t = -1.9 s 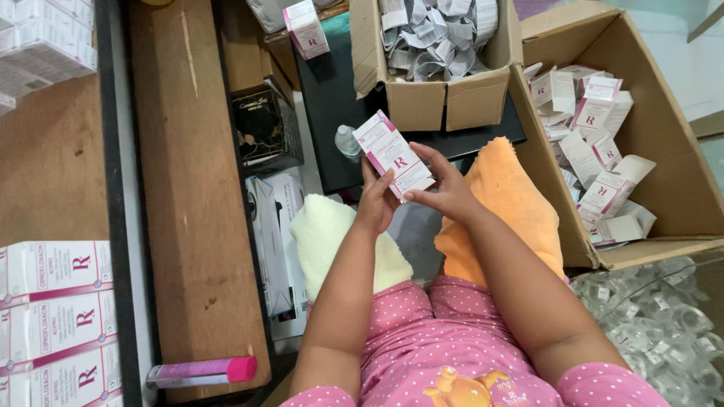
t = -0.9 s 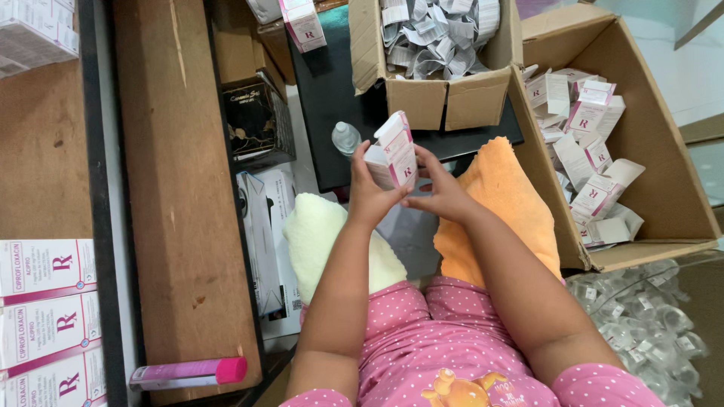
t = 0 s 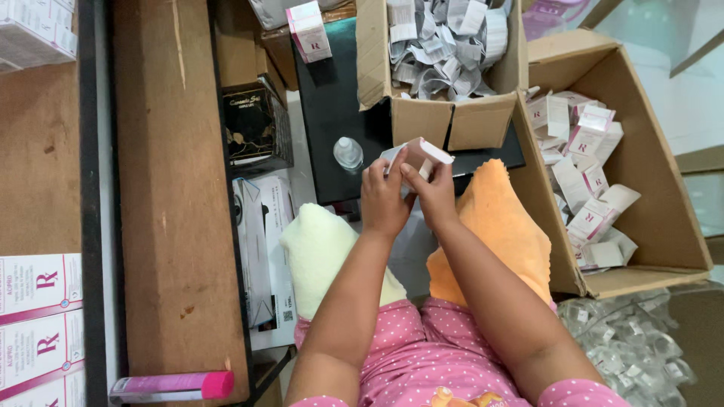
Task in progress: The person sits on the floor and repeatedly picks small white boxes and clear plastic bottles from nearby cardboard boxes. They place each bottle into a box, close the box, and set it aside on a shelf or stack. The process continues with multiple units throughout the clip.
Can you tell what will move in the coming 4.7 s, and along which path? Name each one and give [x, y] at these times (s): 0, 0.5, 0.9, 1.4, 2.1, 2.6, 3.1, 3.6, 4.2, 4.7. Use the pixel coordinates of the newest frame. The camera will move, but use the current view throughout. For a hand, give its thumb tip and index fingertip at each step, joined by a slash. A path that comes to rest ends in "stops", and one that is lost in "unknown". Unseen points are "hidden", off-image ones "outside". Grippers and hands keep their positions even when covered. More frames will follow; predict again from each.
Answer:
white and pink Rx carton: [417, 162] [407, 152] [410, 148] [401, 168] [401, 168] [401, 168] [401, 168] [401, 168] [401, 168] [410, 165]
clear plastic bottle: [347, 155] [347, 155] [347, 155] [347, 155] [301, 162] [306, 212] [293, 229] [308, 214] [385, 214] [408, 197]
folded paper leaflet: hidden hidden hidden hidden outside [395, 107] [331, 176] [342, 174] [413, 186] [426, 180]
left hand: [414, 188]/[402, 149] [422, 180]/[381, 139] [415, 183]/[377, 138] [367, 167]/[327, 146] [338, 160]/[327, 145] [336, 176]/[364, 158] [348, 199]/[361, 151] [379, 192]/[322, 160] [431, 202]/[410, 204] [396, 167]/[388, 154]
right hand: [408, 169]/[426, 147] [440, 145]/[431, 133] [447, 139]/[443, 136] [496, 107]/[506, 98] [491, 76]/[536, 26] [399, 176]/[420, 123] [375, 218]/[377, 171] [385, 222]/[402, 175] [429, 204]/[430, 188] [435, 189]/[447, 170]

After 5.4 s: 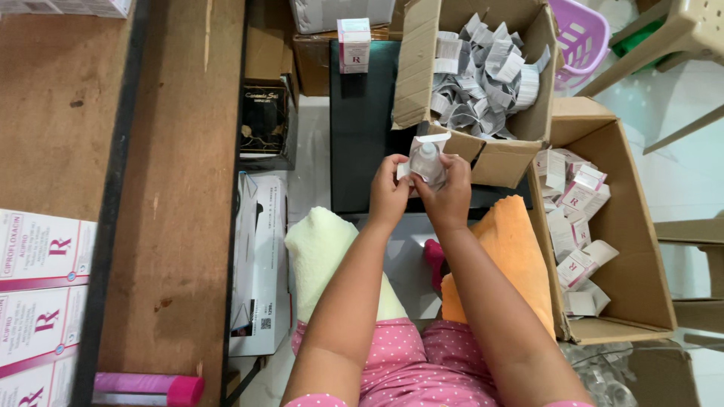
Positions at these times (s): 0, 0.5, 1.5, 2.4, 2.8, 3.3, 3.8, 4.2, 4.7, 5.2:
white and pink Rx carton: [424, 165] [421, 167] [423, 175] [424, 172] [423, 178] [425, 174] [373, 142] [373, 67] [391, 54] [442, 75]
clear plastic bottle: [427, 162] [426, 163] [422, 177] hidden hidden hidden hidden hidden hidden hidden
left hand: [406, 176]/[405, 160] [404, 177]/[406, 163] [403, 180]/[396, 162] [425, 196]/[422, 182] [416, 188]/[409, 180] [429, 192]/[423, 178] [382, 150]/[376, 135] [364, 62]/[372, 53] [390, 67]/[402, 36] [596, 231]/[609, 229]
right hand: [415, 176]/[442, 159] [412, 176]/[445, 161] [419, 186]/[430, 166] [439, 167]/[440, 150] [432, 192]/[437, 168] [435, 193]/[432, 177] [423, 177]/[426, 156] [427, 160]/[428, 146] [432, 152]/[431, 141] [584, 261]/[599, 230]

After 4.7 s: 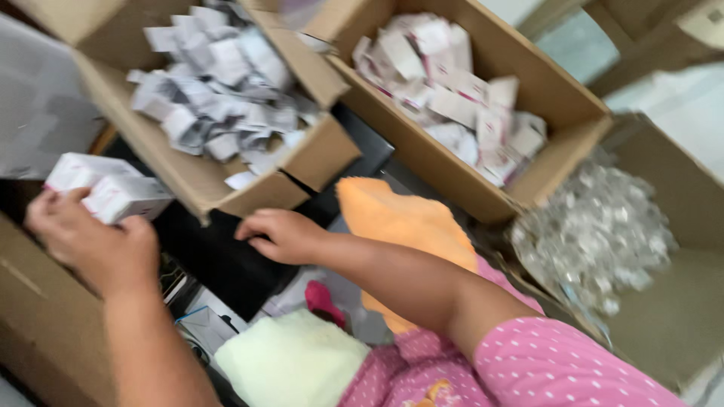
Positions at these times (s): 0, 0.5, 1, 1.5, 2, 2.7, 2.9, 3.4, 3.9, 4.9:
white and pink Rx carton: [127, 200] [133, 179] stops
white and pink Rx carton: hidden hidden hidden hidden hidden hidden hidden hidden [485, 116] [389, 62]
clear plastic bottle: hidden hidden hidden hidden hidden [581, 244] [580, 244] [629, 213] [537, 188] [323, 236]
left hand: [123, 229]/[96, 202] [450, 190]/[458, 179] [596, 291]/[603, 274] [565, 278]/[564, 265] [572, 279]/[571, 265] [556, 262]/[555, 245] [554, 266]/[554, 250] [588, 254]/[600, 205] [530, 208]/[519, 182] [344, 226]/[303, 216]
right hand: [253, 246]/[242, 238] [462, 229]/[450, 188] [604, 282]/[607, 275] [590, 274]/[604, 252] [559, 262]/[565, 245] [555, 260]/[570, 244] [552, 258]/[566, 245] [606, 232]/[613, 235] [470, 130]/[481, 103] [433, 79]/[452, 66]

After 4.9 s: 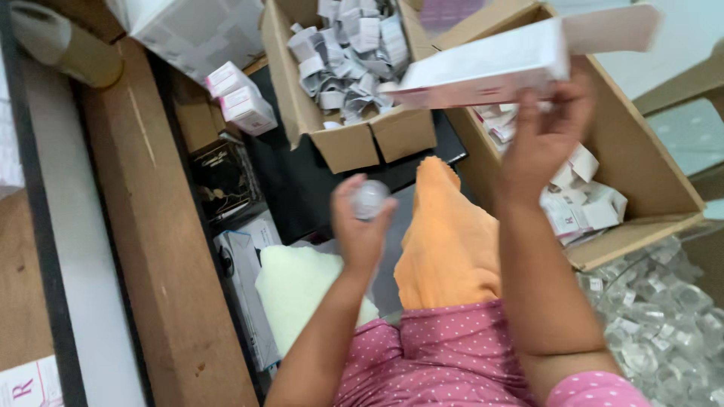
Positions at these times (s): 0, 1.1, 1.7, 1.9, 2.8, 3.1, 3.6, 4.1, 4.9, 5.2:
white and pink Rx carton: [486, 68] [314, 180] [326, 199] [329, 202] [333, 214] [328, 208] [333, 198] [318, 183] [337, 191] [323, 177]
clear plastic bottle: [369, 200] [203, 194] stops
left hand: [392, 205]/[361, 182] [319, 211]/[270, 189] [344, 215]/[317, 188] [348, 216]/[318, 187] [337, 210]/[315, 183] [312, 187]/[324, 181] [310, 191]/[343, 196] [338, 206]/[327, 186] [348, 205]/[315, 180] [337, 194]/[299, 171]
right hand: [524, 94]/[549, 87] [329, 192]/[335, 179] [334, 175]/[339, 147] [337, 174]/[329, 142] [337, 185]/[333, 183] [331, 201]/[322, 156] [331, 188]/[320, 170] [339, 175]/[333, 166] [351, 167]/[347, 169] [344, 175]/[352, 151]

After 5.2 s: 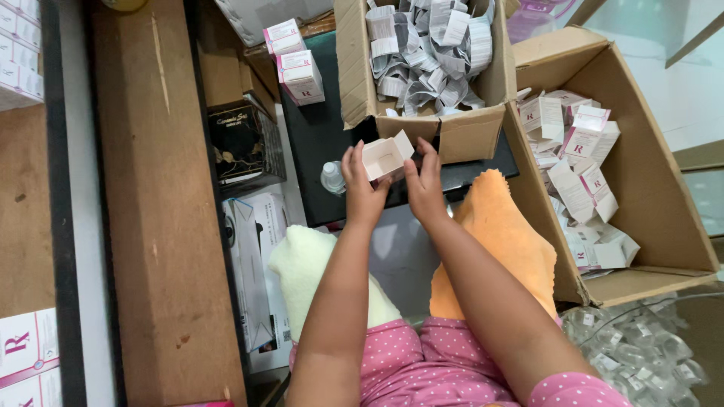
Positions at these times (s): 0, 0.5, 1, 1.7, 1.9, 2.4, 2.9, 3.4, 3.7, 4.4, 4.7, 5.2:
white and pink Rx carton: [386, 157] [409, 175] [418, 174] [418, 174] [418, 174] [418, 174] [418, 174] [418, 174] [418, 174] [413, 179] stops
clear plastic bottle: [333, 177] [333, 177] [333, 177] [357, 162] [324, 161] [442, 315] [427, 269] [440, 259] [476, 246] [387, 195] [388, 191] [402, 191]
folded paper leaflet: hidden hidden [480, 57] [515, 128] [516, 146] [496, 192] [501, 215] [478, 206] [500, 210] [424, 185] stops
left hand: [389, 178]/[360, 143] [414, 199]/[398, 153] [432, 200]/[403, 145] [385, 155]/[354, 147] [363, 152]/[339, 139] [482, 289]/[481, 229] [477, 246]/[451, 186] [484, 234]/[467, 217] [487, 245]/[481, 225] [408, 186]/[402, 179] stops
right hand: [408, 161]/[421, 139] [472, 90]/[469, 73] [472, 79]/[472, 63] [519, 156]/[539, 128] [540, 152]/[542, 143] [529, 197]/[546, 201] [505, 223]/[523, 227] [480, 245]/[506, 214] [510, 224]/[529, 212] [417, 194]/[440, 158] [415, 197]/[437, 167] [414, 197]/[445, 173]

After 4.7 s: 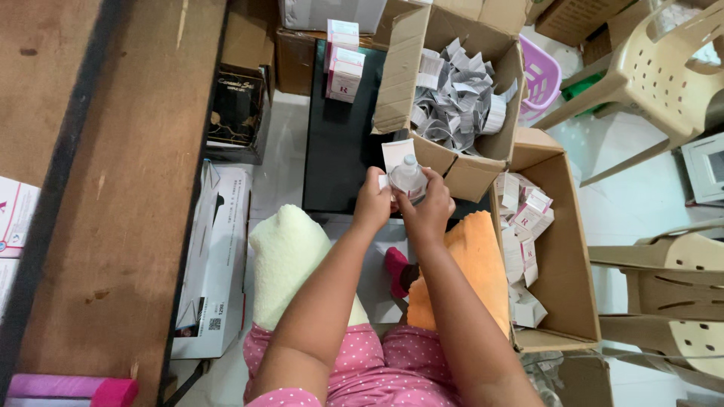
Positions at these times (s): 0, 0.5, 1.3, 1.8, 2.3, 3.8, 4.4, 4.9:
white and pink Rx carton: [399, 176] [400, 179] [403, 179] [401, 178] [405, 178] [401, 184] [330, 131] [360, 60]
left hand: [387, 186]/[385, 177] [388, 187]/[385, 178] [386, 181]/[390, 168] [388, 182]/[390, 171] [397, 179]/[387, 157] [396, 196]/[397, 167] [320, 144]/[318, 124] [385, 92]/[382, 34]
right hand: [398, 195]/[425, 171] [395, 195]/[427, 179] [395, 206]/[418, 171] [395, 212]/[414, 171] [423, 178]/[436, 167] [404, 207]/[408, 190] [382, 201]/[399, 163] [376, 187]/[383, 159]

